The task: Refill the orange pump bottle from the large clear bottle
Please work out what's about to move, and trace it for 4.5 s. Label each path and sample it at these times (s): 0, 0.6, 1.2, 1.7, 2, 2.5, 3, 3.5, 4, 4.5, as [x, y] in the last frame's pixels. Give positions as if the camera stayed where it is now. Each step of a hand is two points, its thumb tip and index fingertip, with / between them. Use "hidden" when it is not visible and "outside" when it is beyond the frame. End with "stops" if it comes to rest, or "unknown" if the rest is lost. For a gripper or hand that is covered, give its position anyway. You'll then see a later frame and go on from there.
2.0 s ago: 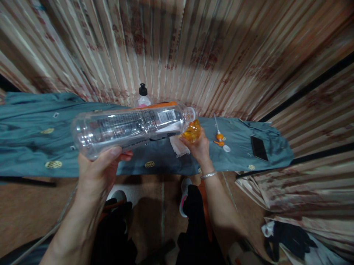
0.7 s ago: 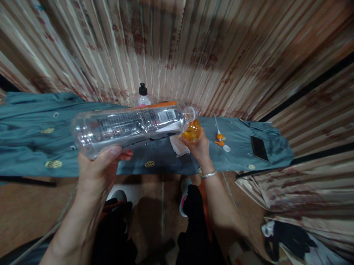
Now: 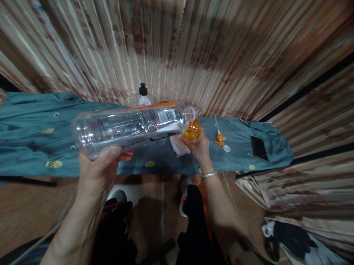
left hand: [125, 148]/[121, 144] [124, 148]/[120, 146] [124, 149]/[120, 146] [123, 147]/[116, 143] [124, 145]/[116, 137] [121, 145]/[114, 140] [122, 145]/[113, 136] [117, 146]/[106, 128] [115, 145]/[104, 132] [115, 144]/[102, 132]

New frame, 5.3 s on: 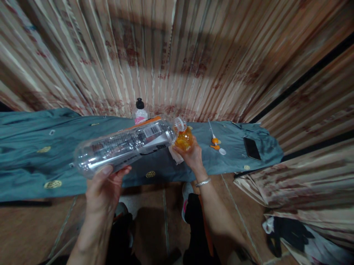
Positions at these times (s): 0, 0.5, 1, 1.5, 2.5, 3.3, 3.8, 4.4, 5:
left hand: [116, 163]/[108, 163] [118, 164]/[106, 154] [124, 166]/[109, 150] [122, 166]/[109, 155] [121, 169]/[110, 165] [119, 171]/[115, 168] [119, 171]/[113, 164] [121, 169]/[114, 164] [121, 171]/[115, 167]

